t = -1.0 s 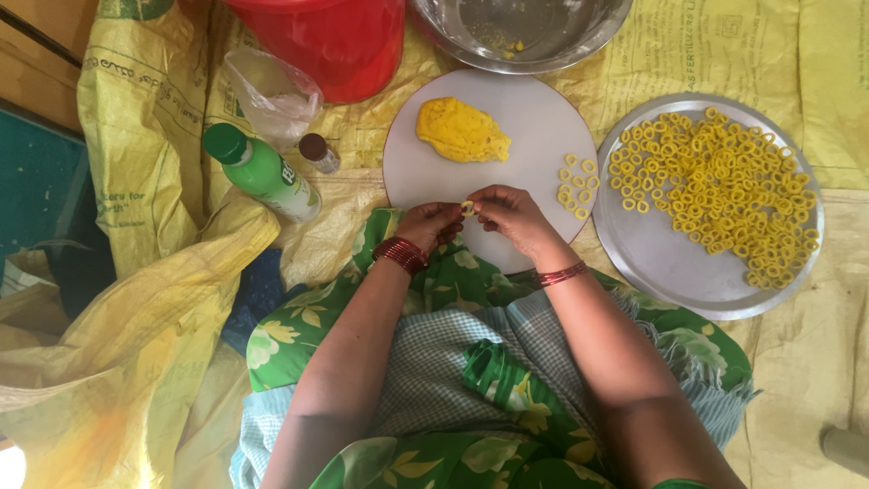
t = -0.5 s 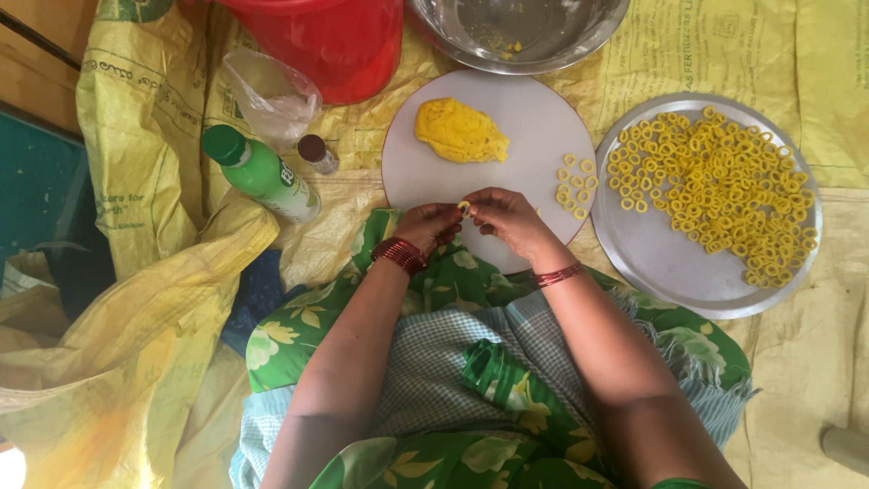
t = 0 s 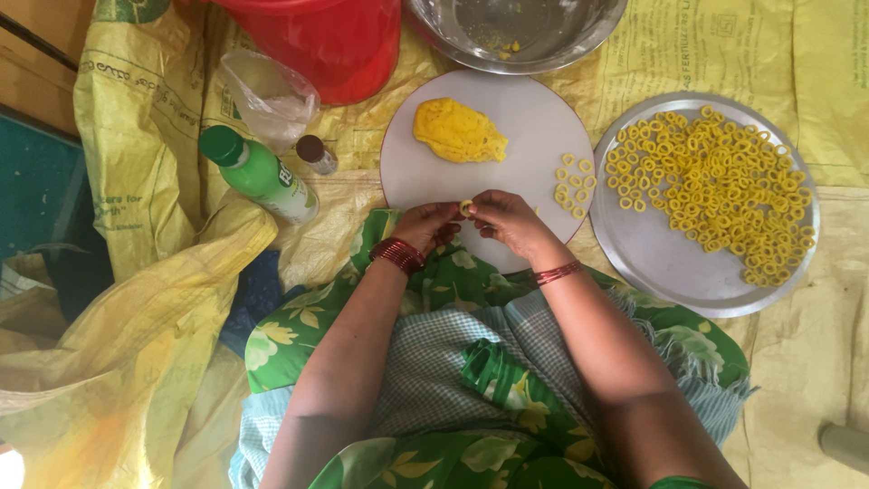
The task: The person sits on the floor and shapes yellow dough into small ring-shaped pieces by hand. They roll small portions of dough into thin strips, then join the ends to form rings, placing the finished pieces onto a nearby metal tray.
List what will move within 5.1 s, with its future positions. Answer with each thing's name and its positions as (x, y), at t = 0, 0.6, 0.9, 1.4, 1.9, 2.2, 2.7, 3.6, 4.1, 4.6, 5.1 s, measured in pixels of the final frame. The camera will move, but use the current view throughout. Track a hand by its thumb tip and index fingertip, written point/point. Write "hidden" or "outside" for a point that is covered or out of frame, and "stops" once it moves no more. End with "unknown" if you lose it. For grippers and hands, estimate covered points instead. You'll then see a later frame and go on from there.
small yellow dough ring: (467, 208) (534, 181) stops
left hand: (452, 206)/(457, 210) (446, 208)/(454, 208) (445, 208)/(453, 208) (445, 213)/(444, 204) (413, 232)/(396, 212) (415, 231)/(395, 214) (415, 223)/(414, 214) (412, 244)/(395, 221) (410, 236)/(397, 217) (417, 239)/(401, 215) (423, 241)/(403, 215)
right hand: (473, 207)/(473, 208) (534, 185)/(540, 183) (565, 173)/(569, 169) (548, 195)/(539, 182) (513, 222)/(507, 214) (524, 218)/(524, 203) (510, 208)/(508, 204) (502, 200)/(492, 174) (480, 177)/(510, 126) (473, 185)/(500, 140) (489, 172)/(503, 135)

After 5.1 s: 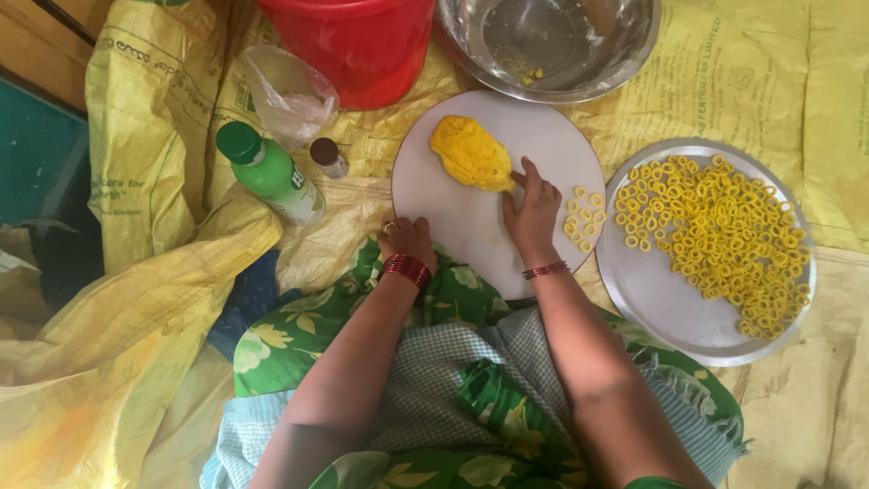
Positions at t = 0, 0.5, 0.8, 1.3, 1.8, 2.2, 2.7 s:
small pinch of yellow dough: hidden hidden hidden (505, 193) (518, 232) (517, 235) (510, 234)
right hand: (507, 195)/(526, 161) (517, 213)/(518, 177) (515, 198)/(535, 174) (502, 205)/(516, 183) (535, 255)/(520, 235) (527, 250)/(528, 220) (514, 254)/(513, 211)

